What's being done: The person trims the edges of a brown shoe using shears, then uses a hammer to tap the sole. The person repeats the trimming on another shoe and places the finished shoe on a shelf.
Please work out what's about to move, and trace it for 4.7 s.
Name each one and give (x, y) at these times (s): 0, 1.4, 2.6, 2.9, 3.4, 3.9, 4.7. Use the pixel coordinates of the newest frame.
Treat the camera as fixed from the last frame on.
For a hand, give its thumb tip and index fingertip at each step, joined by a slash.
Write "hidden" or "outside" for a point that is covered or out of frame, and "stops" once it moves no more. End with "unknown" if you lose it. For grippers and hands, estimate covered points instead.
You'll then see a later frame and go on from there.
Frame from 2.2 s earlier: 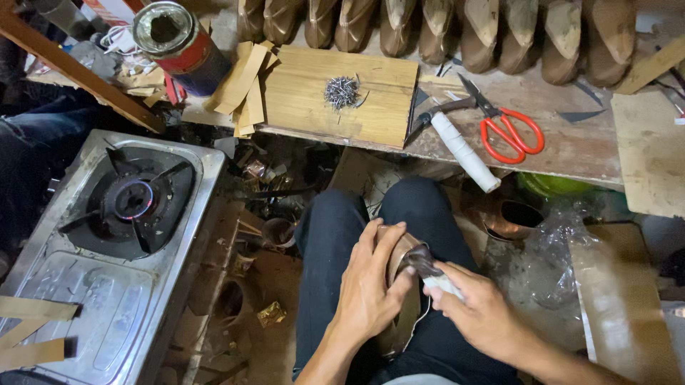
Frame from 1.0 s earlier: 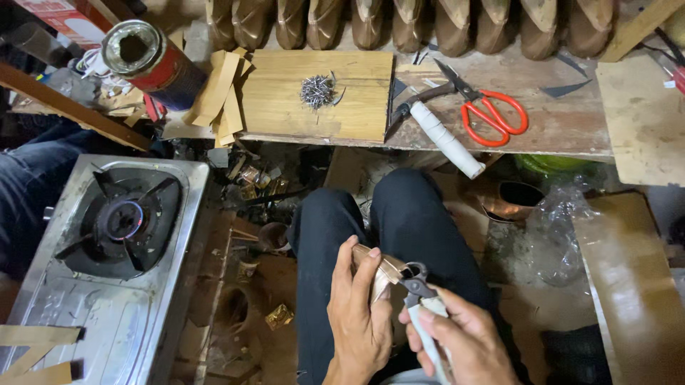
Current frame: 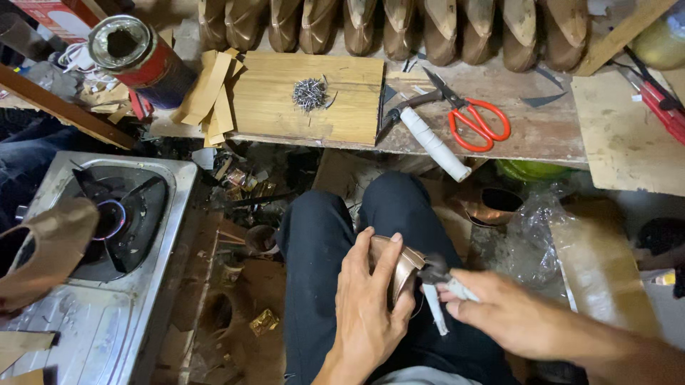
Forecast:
brown shoe on a last: (396, 273) (389, 287) (410, 346) (410, 321) (387, 285) (139, 274) (63, 210)
pincers with white-wrapped handles: (441, 283) (441, 302) hidden hidden (469, 287) (423, 292) (417, 293)
left hand: (406, 290)/(395, 237) (392, 305)/(370, 235) (402, 368)/(413, 305) (396, 370)/(394, 272) (364, 350)/(360, 278) (179, 315)/(162, 281) (94, 252)/(33, 212)
right hand: (450, 308)/(429, 295) (438, 319)/(428, 303) (475, 338)/(474, 328) (486, 323)/(483, 309) (466, 295)/(448, 281) (395, 288)/(393, 270) (398, 297)/(396, 273)

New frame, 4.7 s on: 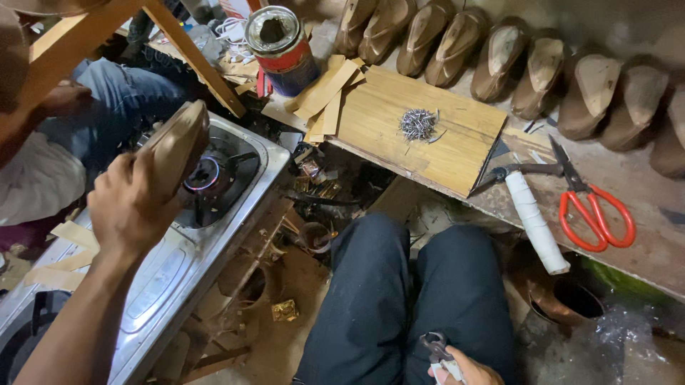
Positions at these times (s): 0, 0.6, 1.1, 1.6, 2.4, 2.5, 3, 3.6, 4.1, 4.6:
brown shoe on a last: (171, 152) (186, 180) (181, 148) (313, 253) (412, 265) (413, 265) (423, 268) (418, 274) (419, 271) (421, 268)
pincers with white-wrapped handles: (442, 358) (437, 354) (441, 356) (437, 354) (431, 314) (428, 307) (428, 309) (461, 305) (481, 322) (454, 308)
left hand: (179, 194)/(151, 145) (192, 233)/(147, 203) (198, 196)/(172, 168) (283, 317)/(282, 258) (385, 290)/(403, 254) (387, 289)/(402, 255) (413, 282)/(418, 248) (413, 280)/(424, 246) (411, 274)/(419, 237) (406, 277)/(420, 236)
right hand: (421, 354)/(427, 327) (424, 356)/(424, 329) (432, 357)/(430, 330) (430, 360)/(429, 334) (430, 327)/(427, 301) (432, 326)/(429, 291) (433, 333)/(439, 300) (465, 327)/(466, 292) (452, 308)/(461, 303) (449, 315)/(453, 307)

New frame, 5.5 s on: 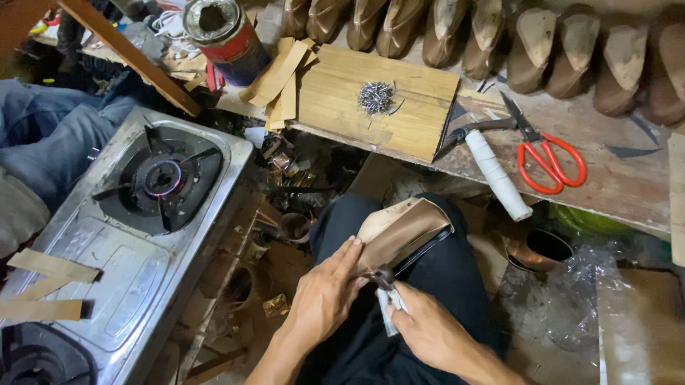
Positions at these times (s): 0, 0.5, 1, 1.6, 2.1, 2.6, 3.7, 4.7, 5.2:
pincers with white-wrapped handles: (390, 296) (393, 286) (399, 290) (396, 317) (402, 298) (415, 280) (404, 278) (393, 292) (408, 300)
left hand: (361, 284)/(358, 239) (359, 264)/(362, 233) (371, 266)/(375, 232) (374, 256)/(374, 234) (379, 264)/(378, 241) (369, 266)/(379, 232) (363, 282)/(369, 226) (365, 285)/(374, 227) (371, 267)/(375, 227)
right hand: (392, 312)/(383, 288) (397, 296)/(391, 267) (397, 298)/(387, 292) (393, 329)/(382, 314) (403, 307)/(401, 293) (407, 287)/(416, 285) (407, 288)/(419, 288) (393, 300)/(398, 289) (404, 304)/(409, 299)

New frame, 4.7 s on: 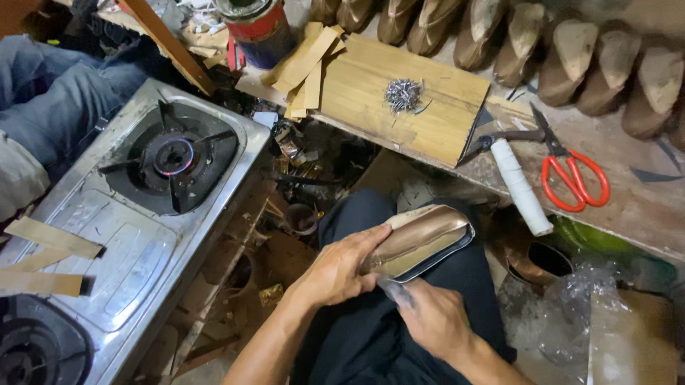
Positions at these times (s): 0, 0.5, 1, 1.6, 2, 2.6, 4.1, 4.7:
brown shoe on a last: (412, 244) (411, 241) (457, 227) (409, 242) (416, 248) (421, 243) (417, 243) (424, 229)
pincers with white-wrapped handles: (399, 294) (411, 303) (431, 309) (406, 296) (409, 302) (415, 298) (454, 295) (433, 259)
left hand: (370, 284)/(385, 227) (379, 266)/(385, 226) (462, 217)/(467, 164) (369, 275)/(384, 237) (375, 284)/(391, 245) (397, 262)/(406, 228) (411, 256)/(424, 218) (414, 249)/(426, 205)
right hand: (398, 302)/(405, 292) (407, 306)/(413, 301) (422, 310)/(431, 291) (408, 311)/(399, 287) (410, 318)/(411, 285) (411, 305)/(404, 286) (449, 302)/(448, 294) (427, 268)/(432, 266)

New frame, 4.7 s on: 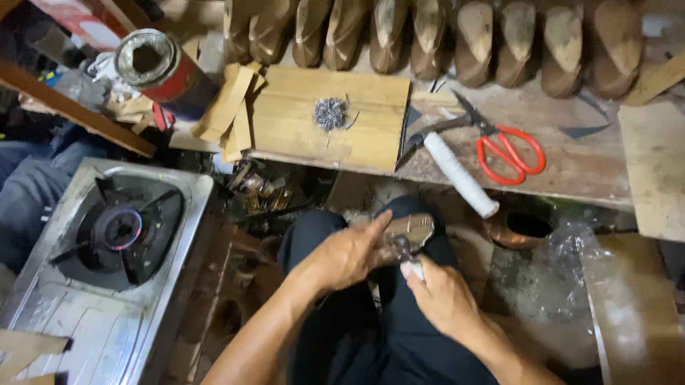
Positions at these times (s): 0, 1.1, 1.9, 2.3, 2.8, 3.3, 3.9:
brown shoe on a last: (391, 237) (390, 263) (384, 250) (383, 249) (384, 251) (381, 247) (374, 294)
pincers with white-wrapped handles: (410, 262) (399, 316) (381, 295) (400, 287) (415, 269) (430, 243) (476, 269)
left hand: (385, 260)/(386, 213) (354, 316)/(357, 278) (336, 288)/(340, 278) (333, 286)/(337, 275) (332, 284)/(337, 272) (335, 276)/(336, 264) (331, 306)/(313, 262)
right hand: (405, 273)/(411, 268) (404, 341)/(395, 319) (380, 305)/(386, 302) (394, 296)/(399, 293) (411, 277)/(415, 271) (420, 255)/(429, 273) (464, 276)/(447, 263)

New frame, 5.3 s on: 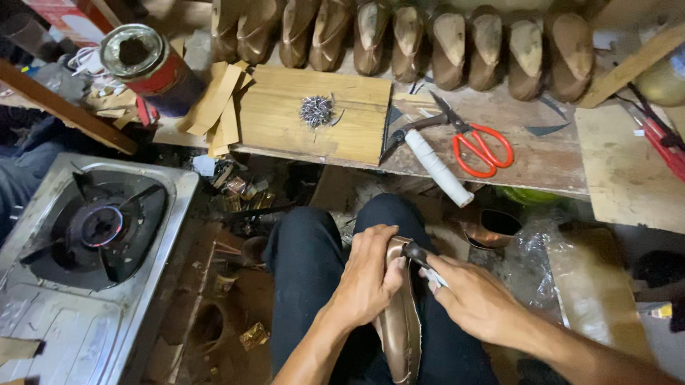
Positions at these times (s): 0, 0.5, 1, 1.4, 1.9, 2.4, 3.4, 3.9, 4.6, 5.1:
brown shoe on a last: (399, 310) (397, 312) (398, 316) (398, 315) (396, 319) (389, 322) (388, 317) (386, 312) (341, 258) (337, 261)
pincers with white-wrapped handles: (429, 269) (415, 278) (420, 272) (419, 274) (412, 285) (402, 285) (426, 296) (431, 306) (369, 279) (359, 271)
left hand: (398, 262)/(392, 227) (391, 249)/(394, 230) (392, 249)/(395, 234) (392, 250)/(391, 234) (390, 248)/(390, 239) (382, 254)/(386, 244) (353, 240)/(373, 246) (350, 244)/(368, 250) (326, 265)/(322, 238) (328, 266)/(318, 237)
right hand: (436, 288)/(419, 244) (416, 293)/(417, 252) (429, 291)/(421, 248) (422, 289)/(414, 252) (415, 298)/(414, 256) (408, 310)/(408, 262) (400, 302)/(407, 288) (417, 316)/(421, 305) (366, 290)/(357, 281) (364, 279)/(356, 240)

